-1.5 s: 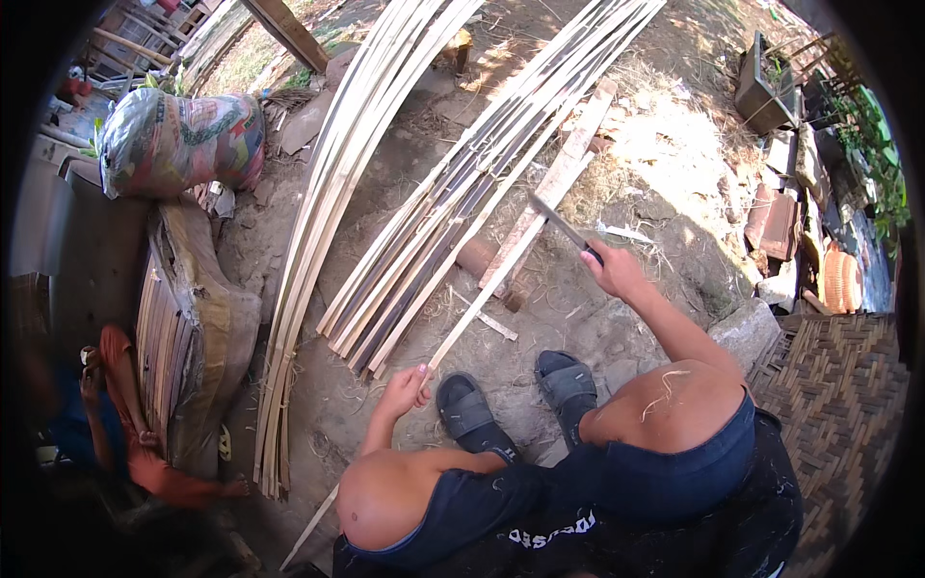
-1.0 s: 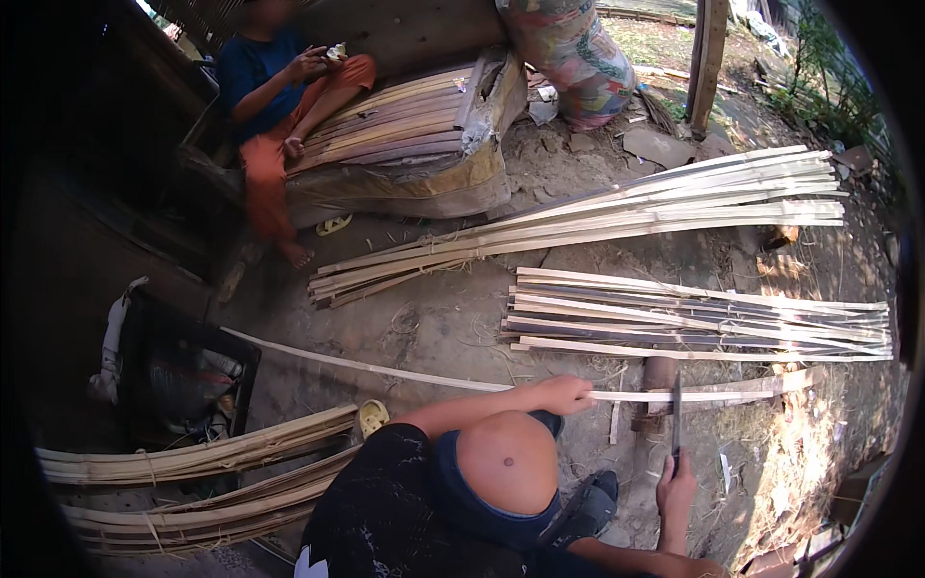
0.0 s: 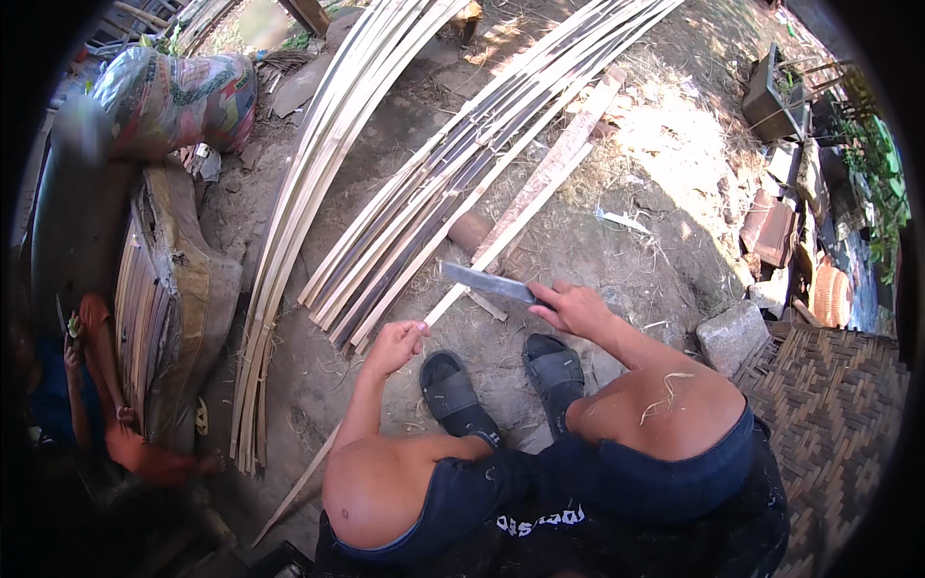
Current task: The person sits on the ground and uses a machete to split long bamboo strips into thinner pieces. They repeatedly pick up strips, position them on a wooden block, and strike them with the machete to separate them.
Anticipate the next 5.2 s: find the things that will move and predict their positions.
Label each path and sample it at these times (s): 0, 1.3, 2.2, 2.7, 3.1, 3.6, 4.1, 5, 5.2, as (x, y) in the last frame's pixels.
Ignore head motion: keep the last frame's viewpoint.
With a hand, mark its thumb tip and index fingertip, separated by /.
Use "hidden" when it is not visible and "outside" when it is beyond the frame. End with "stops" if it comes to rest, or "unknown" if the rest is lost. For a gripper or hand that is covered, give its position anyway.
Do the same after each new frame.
machete: (506, 288) (602, 205) (554, 231) (553, 226) (491, 306) (493, 295) (564, 224) (578, 230) (581, 230)
long pale bamboo strip: (431, 318) (413, 343) (429, 327) (415, 337) (417, 337) (412, 348) (411, 338) (318, 427) (292, 403)
left hand: (424, 323)/(427, 337) (401, 352)/(402, 369) (434, 314)/(435, 340) (421, 319)/(421, 347) (448, 306)/(438, 315) (441, 314)/(438, 334) (435, 307)/(433, 335) (437, 333)/(429, 339) (421, 303)/(412, 316)
right hand: (537, 310)/(538, 288) (609, 225)/(615, 215) (571, 258)/(578, 242) (575, 249)/(580, 238) (529, 322)/(530, 300) (526, 316)/(526, 297) (574, 255)/(579, 243) (589, 248)/(591, 230) (591, 252)/(592, 238)

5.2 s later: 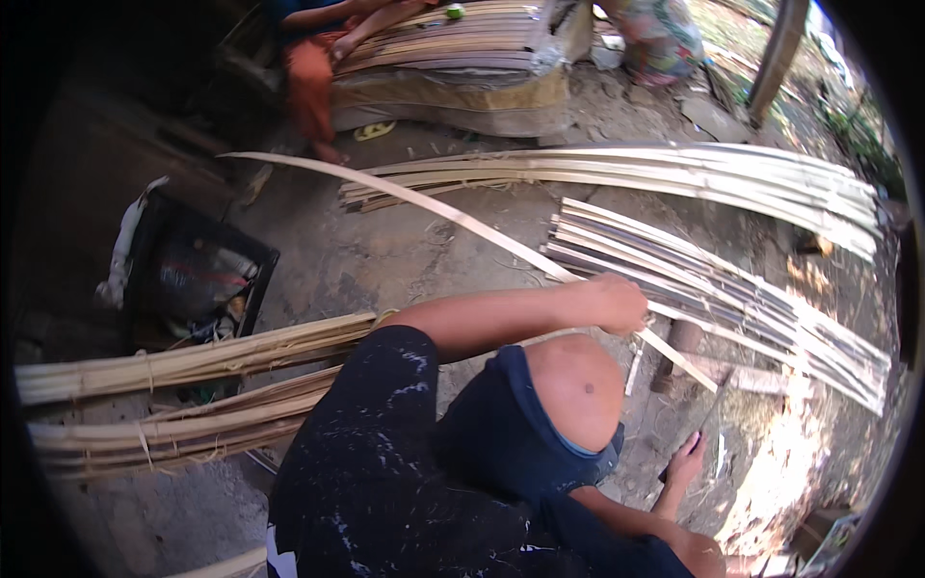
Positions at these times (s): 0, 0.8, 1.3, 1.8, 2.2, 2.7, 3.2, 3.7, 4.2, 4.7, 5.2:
machete: (705, 419) (697, 412) (695, 412) (690, 413) (691, 414) (645, 374) (662, 382) (649, 378) (635, 373) (630, 376) (666, 414)
long pale bamboo strip: (513, 247) (443, 304) stops
long pale bamboo strip: hidden (728, 333) (758, 328) (770, 309) (776, 284) (764, 395) (749, 392) (747, 388) (757, 391) (753, 389) (769, 393)
left hand: (639, 327)/(620, 322) (604, 265)/(609, 259) (679, 298)/(682, 283) (714, 286)/(711, 270) (749, 276)/(740, 267) (737, 381)/(728, 378) (738, 384)/(737, 381) (738, 384)/(737, 377) (742, 382)/(738, 379) (744, 384)/(738, 386) (720, 372)/(720, 372)
right hand: (693, 436)/(701, 430) (684, 433)/(691, 429) (678, 434)/(687, 431) (676, 432)/(683, 428) (670, 432)/(679, 433) (620, 427)/(620, 415) (646, 423)/(641, 420) (605, 433)/(606, 421) (630, 423)/(625, 421) (638, 420)/(637, 416) (653, 422)/(649, 420)

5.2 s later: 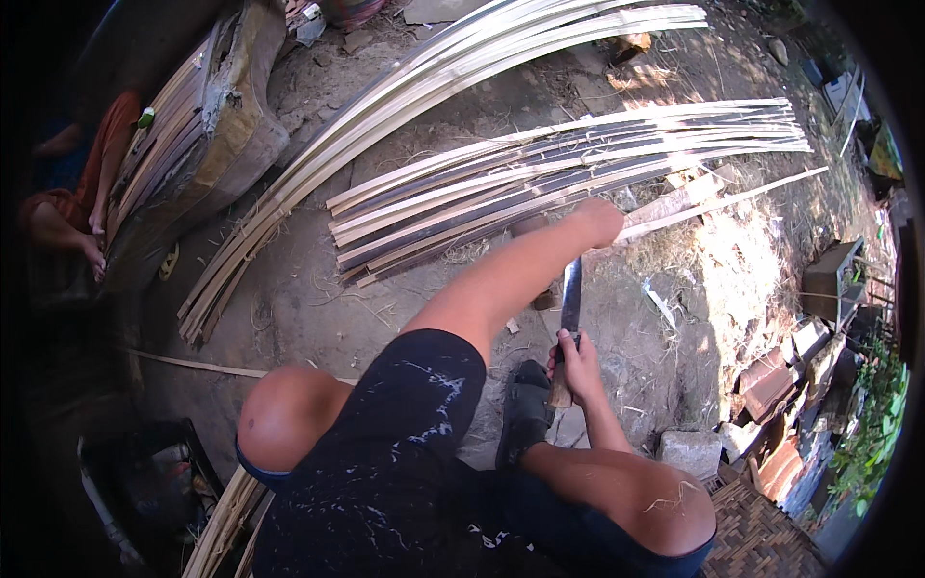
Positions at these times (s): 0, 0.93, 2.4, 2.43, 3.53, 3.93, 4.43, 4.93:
machete: (569, 318) (618, 275) (611, 282) (621, 281) (688, 296) (666, 277) (564, 288) (554, 287)
long pale bamboo strip: (672, 218) (618, 239) (603, 250) (601, 251) (588, 251) (560, 267) (535, 258) (516, 266)
left hand: (601, 237)/(602, 235) (449, 298)/(434, 300) (378, 312)/(368, 325) (385, 314)/(374, 329) (419, 315)/(406, 320) (398, 318)/(386, 335) (406, 314)/(390, 334) (442, 310)/(430, 310)
right hand: (559, 337)/(557, 333) (609, 314)/(618, 307) (585, 324)/(597, 308) (589, 322)/(599, 307) (660, 309)/(667, 307) (634, 302)/(642, 296) (582, 320)/(592, 306) (594, 319)/(602, 308)

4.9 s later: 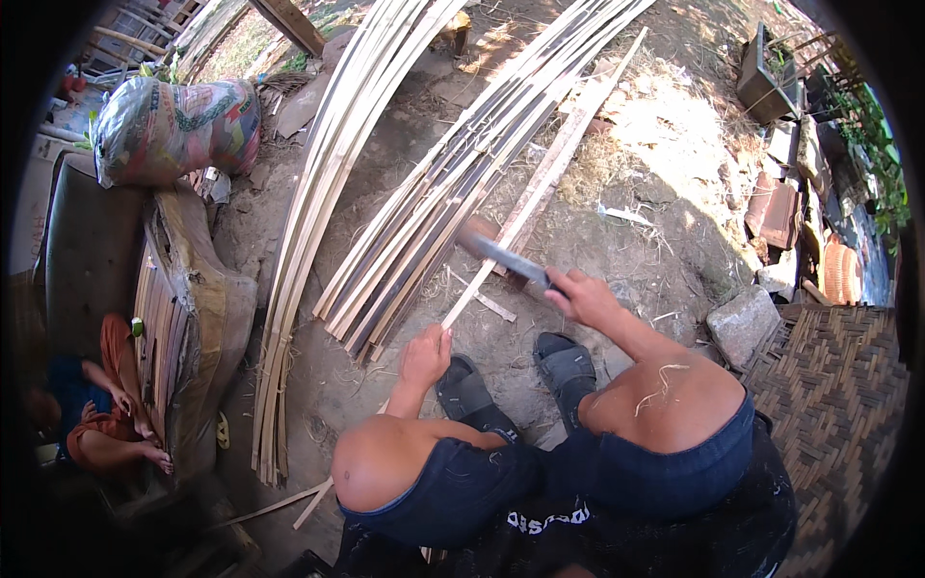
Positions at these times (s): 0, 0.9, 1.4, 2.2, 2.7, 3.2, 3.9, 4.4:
machete: (523, 267) (578, 222) (525, 270) (536, 244) (545, 240) (499, 318) (597, 194) (507, 291)
long pale bamboo strip: (484, 272) (478, 292) (477, 290) (459, 304) (461, 300) (466, 298) (454, 307) (456, 313)
left hand: (446, 341)/(439, 347) (435, 333)/(439, 351) (427, 353)/(427, 373) (427, 352)/(430, 370) (404, 375)/(403, 394) (452, 328)/(443, 329) (434, 336)/(434, 353) (436, 342)/(436, 363)
right hand: (572, 271)/(575, 258) (580, 269)/(585, 255) (552, 289)/(555, 273) (562, 284)/(563, 267) (578, 250)/(582, 239) (543, 318)/(544, 300) (596, 234)/(602, 227) (561, 276)/(564, 262)

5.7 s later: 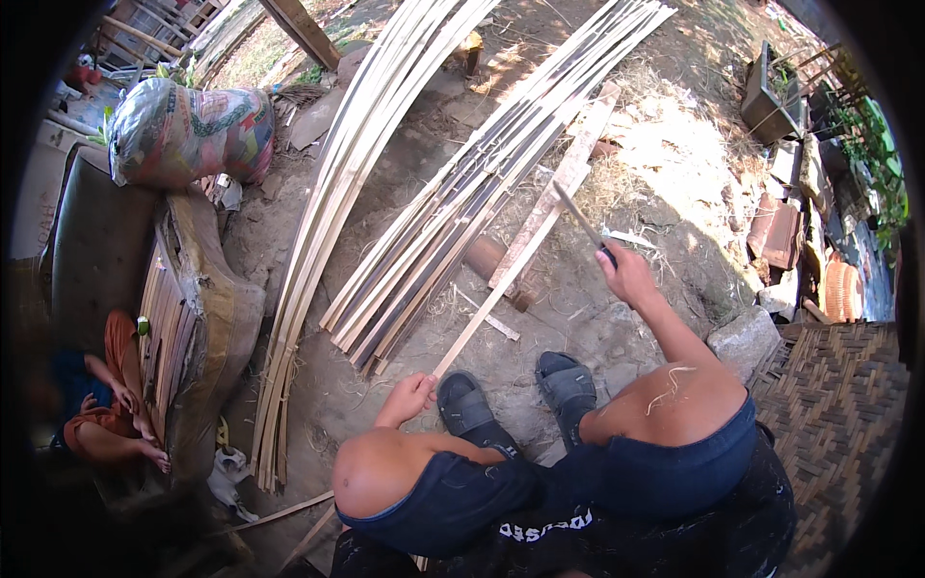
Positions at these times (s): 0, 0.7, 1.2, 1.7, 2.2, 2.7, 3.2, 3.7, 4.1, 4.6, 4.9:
machete: (587, 228) (515, 307) (541, 264) (623, 218) (604, 227) (599, 208) (521, 305) (527, 288) (599, 249) (606, 230) (603, 238)
long pale bamboo strip: (445, 363) (452, 341) (440, 346) (440, 352) (435, 348) (443, 362) (437, 365) (425, 358) (395, 379) (325, 373) (366, 409)
left hand: (435, 376)/(435, 385) (453, 339)/(453, 364) (439, 351)/(439, 370) (419, 376)/(418, 396) (451, 338)/(446, 348) (452, 352)/(454, 371) (446, 346)/(449, 373) (442, 344)/(441, 371) (430, 333)/(437, 356) (396, 337)/(389, 343) (363, 421)/(363, 424)
right hand: (604, 259)/(609, 248) (551, 322)/(553, 305) (574, 290)/(577, 276) (616, 251)/(622, 244) (600, 260)/(606, 254) (602, 240)/(611, 237) (585, 275)/(590, 262) (570, 303)/(571, 284) (591, 278)/(593, 259) (602, 262)/(603, 245) (601, 268)/(604, 250)

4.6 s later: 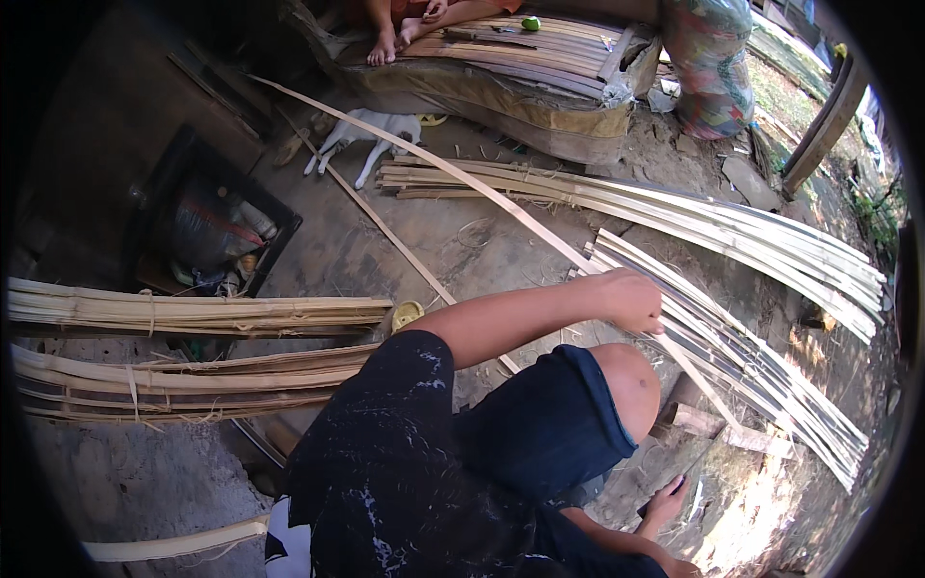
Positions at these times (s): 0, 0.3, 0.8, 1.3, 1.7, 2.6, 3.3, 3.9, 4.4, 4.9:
machete: (688, 470) (681, 468) (695, 448) (686, 467) (686, 467) (667, 458) (661, 460) (662, 452) (618, 443) (664, 458)
long pale bamboo strip: (546, 234) (500, 274) (540, 316) (550, 358) (539, 364) (460, 312) stops
long bamboo strip with a dark side: hidden hidden hidden hidden hidden hidden (737, 393) (830, 352) (725, 437) (723, 455)
left hand: (653, 331)/(636, 320) (528, 291)/(517, 288) (626, 343)/(635, 335) (424, 273)/(427, 273) (425, 258)/(432, 257) (639, 309)/(642, 301) (643, 340)/(646, 326) (752, 272)/(749, 262) (710, 425)/(706, 413) (723, 451)/(719, 445)
right hand: (680, 477)/(690, 473) (675, 476)/(685, 475) (722, 449)/(710, 435) (764, 546)/(760, 534) (757, 543)/(751, 533) (660, 483)/(673, 487) (630, 487)/(657, 488) (639, 480)/(654, 482) (620, 460)/(618, 452) (653, 469)/(652, 462)

